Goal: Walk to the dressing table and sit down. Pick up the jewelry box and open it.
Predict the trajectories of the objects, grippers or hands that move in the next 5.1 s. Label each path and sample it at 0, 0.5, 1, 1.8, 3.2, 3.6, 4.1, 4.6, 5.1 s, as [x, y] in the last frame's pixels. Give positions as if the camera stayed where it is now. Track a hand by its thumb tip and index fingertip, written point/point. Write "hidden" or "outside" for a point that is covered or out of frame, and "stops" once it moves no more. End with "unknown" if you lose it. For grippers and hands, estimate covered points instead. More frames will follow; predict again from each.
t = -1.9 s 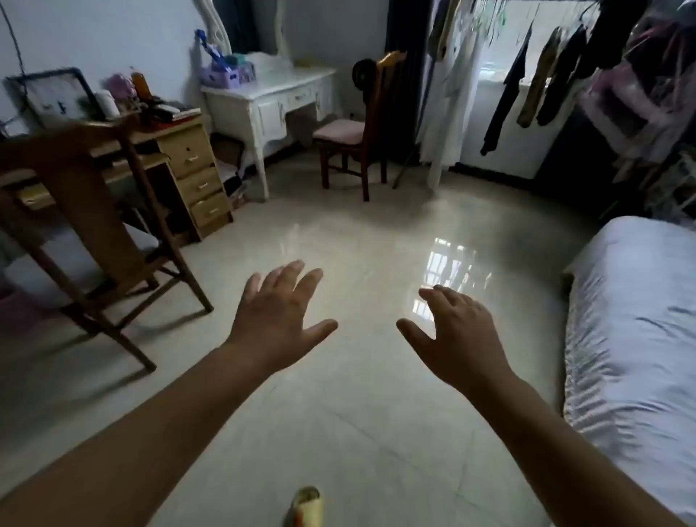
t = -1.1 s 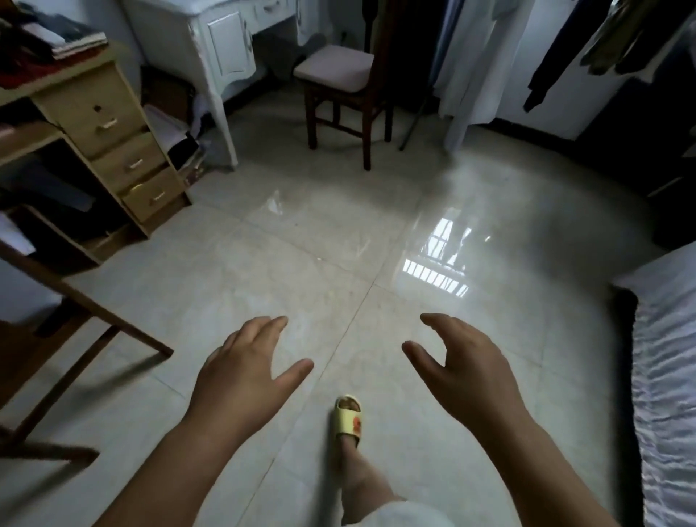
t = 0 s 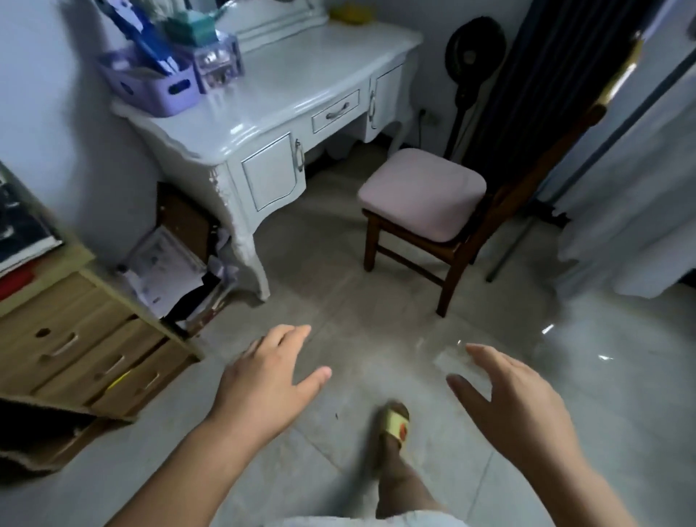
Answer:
teal jewelry box: [193, 26] [193, 26] [193, 26] [193, 26] [193, 26] [193, 26] [194, 23] [306, 25] [322, 43]
left hand: [331, 359]/[311, 314] [337, 140]/[318, 127] [287, 50]/[276, 42] [300, 42]/[283, 44] [326, 67]/[317, 75] [265, 30]/[247, 32] [210, 29]/[183, 20] [317, 39]/[300, 17] [337, 57]/[313, 39]
right hand: [445, 373]/[461, 341] [397, 149]/[402, 141] [326, 54]/[330, 47] [314, 31]/[304, 30] [337, 53]/[334, 53] [305, 37]/[306, 47] [299, 26]/[299, 45] [313, 30]/[308, 23] [327, 42]/[324, 30]

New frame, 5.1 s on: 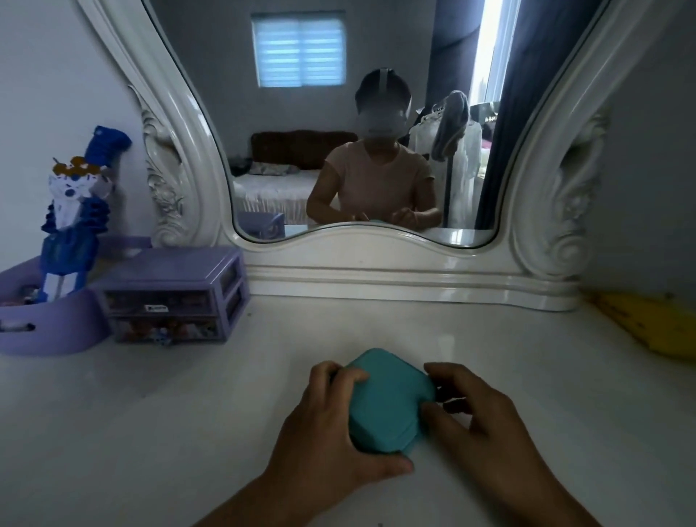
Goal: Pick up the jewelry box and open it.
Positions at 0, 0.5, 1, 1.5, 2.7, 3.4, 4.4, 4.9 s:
teal jewelry box: [388, 400] [391, 419] [388, 423] [390, 424] [400, 398] [385, 393] [391, 397] [400, 402]
left hand: [415, 476]/[375, 369] [374, 478]/[369, 363] [359, 387]/[361, 350] [332, 389]/[372, 375] [335, 418]/[329, 422] [368, 430]/[374, 390] [370, 425]/[381, 393] [400, 443]/[385, 391]
right hand: [418, 402]/[416, 370] [388, 489]/[412, 352] [404, 498]/[411, 352] [407, 498]/[408, 352] [399, 455]/[434, 338] [390, 452]/[364, 435] [417, 442]/[407, 443] [442, 453]/[443, 455]

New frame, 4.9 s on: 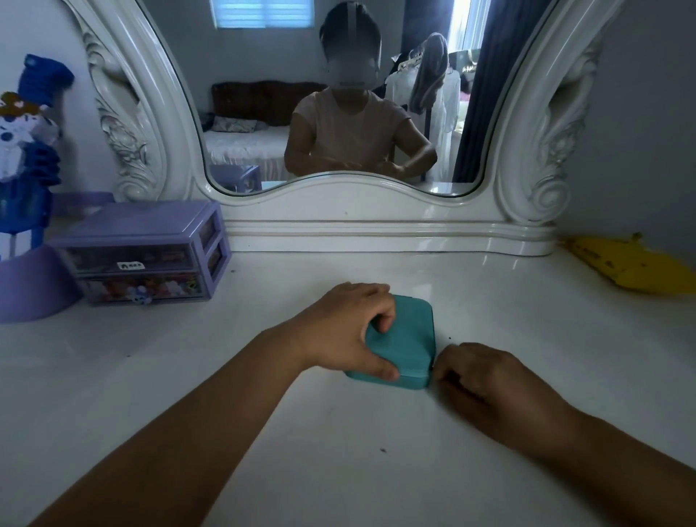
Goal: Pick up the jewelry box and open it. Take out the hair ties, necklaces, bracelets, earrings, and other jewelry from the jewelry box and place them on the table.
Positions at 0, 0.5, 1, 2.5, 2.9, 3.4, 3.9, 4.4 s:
teal jewelry box: [396, 341] [383, 371] [375, 367] [368, 347] [362, 343] [292, 357] [309, 364] [303, 358]
black cord necklace with white pendant: hidden hidden hidden [359, 291] [359, 291] [296, 300] [308, 303] [297, 297]
left hand: [397, 378]/[382, 331] [384, 421]/[389, 346] [362, 421]/[376, 334] [361, 423]/[338, 274] [349, 415]/[330, 275] [266, 299]/[257, 292] [272, 310]/[293, 279] [301, 294]/[271, 239]
right hand: [437, 383]/[438, 385] [427, 343]/[428, 349] [422, 318]/[407, 312] [382, 286]/[410, 274] [378, 286]/[375, 276] [314, 298]/[332, 293] [335, 292]/[349, 292] [320, 277]/[326, 285]

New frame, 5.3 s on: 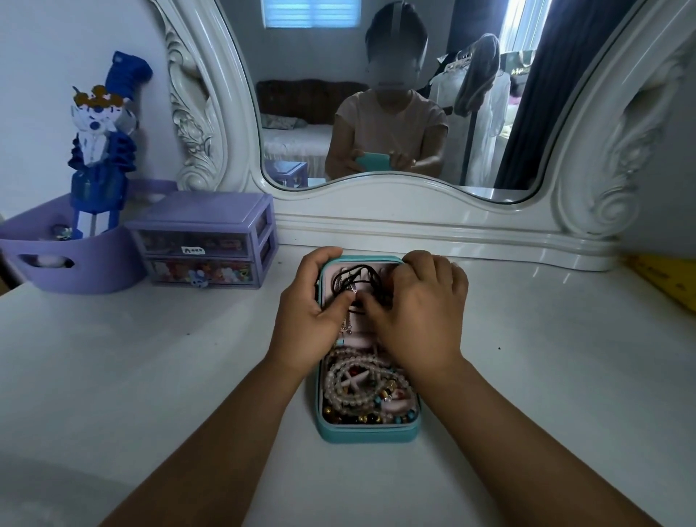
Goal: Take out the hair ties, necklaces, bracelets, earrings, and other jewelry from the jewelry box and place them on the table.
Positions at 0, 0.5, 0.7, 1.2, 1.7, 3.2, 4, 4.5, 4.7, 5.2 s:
teal jewelry box: [365, 353] [365, 352] [364, 355] [382, 363] [382, 363] [382, 363] [365, 352] [366, 352] [367, 351] [374, 354]
black cord necklace with white pendant: [361, 289] [360, 288] [369, 279] [392, 293] [504, 294] [465, 355] stops
silver chain necklace: [345, 327] [345, 327] [345, 327] [345, 327] [345, 327] [345, 327] [334, 306] [336, 306] [351, 284] [402, 250]
left hand: [350, 292]/[344, 251] [346, 296]/[345, 252] [363, 294]/[340, 240] [365, 272]/[359, 279] [449, 264]/[447, 268] [343, 301]/[333, 293] [333, 325]/[351, 290] [334, 311]/[352, 294] [335, 321]/[343, 275] [370, 263]/[365, 250]
right hand: [365, 292]/[392, 290] [370, 284]/[384, 284] [384, 250]/[387, 252] [406, 271]/[411, 244] [512, 269]/[521, 225] [421, 322]/[420, 316] [346, 287]/[351, 291] [359, 258]/[355, 260] [380, 218]/[376, 231] [417, 143]/[416, 157]

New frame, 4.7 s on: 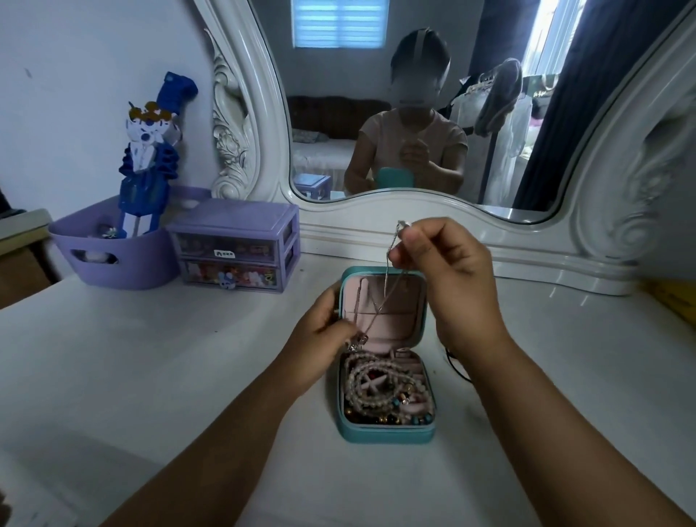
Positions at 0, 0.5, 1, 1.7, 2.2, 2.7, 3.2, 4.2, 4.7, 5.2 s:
silver chain necklace: [381, 288] [417, 257] [420, 263] [634, 420] [533, 393] [535, 357] stops
pale beaded necklace: [383, 387] [383, 387] [383, 387] [383, 387] [383, 387] [383, 387] [395, 389] [482, 319] [686, 392] [683, 410]
left hand: [355, 326]/[365, 284] [392, 273]/[388, 261] [387, 226]/[401, 206] [589, 352]/[633, 348] [495, 351]/[518, 338] [485, 342]/[502, 334] [392, 381]/[403, 368] [463, 298]/[461, 301] [649, 385]/[648, 376] [629, 426]/[632, 403]
right hand: [404, 232]/[400, 244] [444, 167]/[442, 180] [450, 199]/[444, 212] [669, 312]/[644, 325] [528, 337]/[524, 343] [541, 331]/[540, 327] [409, 378]/[406, 373] [478, 291]/[472, 299] [621, 339]/[607, 348] [625, 340]/[624, 349]

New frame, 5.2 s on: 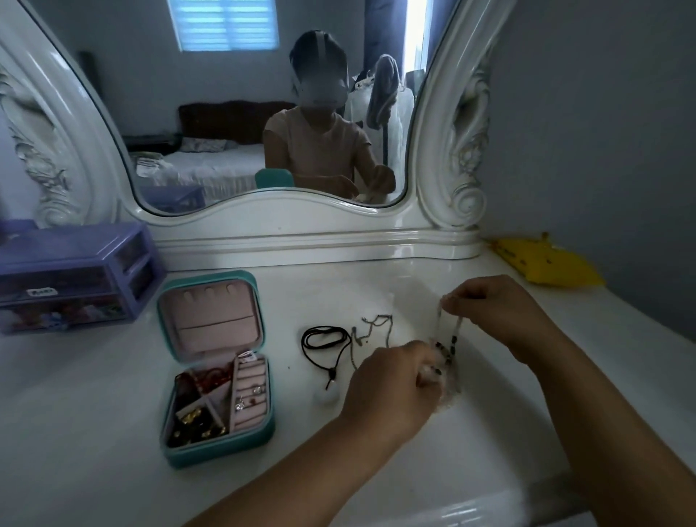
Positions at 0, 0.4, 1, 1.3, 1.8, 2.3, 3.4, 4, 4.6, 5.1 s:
pale beaded necklace: [447, 353] [426, 332] [423, 340] [402, 348] stops
small silver earring: [240, 404] [240, 404] [240, 404] [240, 404] [240, 404] [240, 404] [337, 424] [332, 435] hidden hidden
small silver earring: [258, 389] [258, 389] [258, 389] [258, 389] [255, 390] [253, 392] [356, 427] [354, 447] hidden hidden
left hand: [441, 375]/[444, 354] [449, 392]/[443, 383] [445, 394]/[440, 389] [426, 380]/[431, 369] [340, 344]/[340, 341] [236, 405]/[245, 384] [354, 436]/[346, 430] [271, 381]/[272, 371] [207, 381]/[221, 377] [204, 386]/[220, 381]
right hand: [441, 299]/[442, 307] [429, 256]/[427, 261] [430, 303]/[404, 274] [435, 295]/[421, 283] [353, 313]/[353, 319] [254, 396]/[239, 394] [354, 437]/[353, 435] [339, 427]/[335, 414] [242, 398]/[243, 401] [243, 399]/[256, 398]

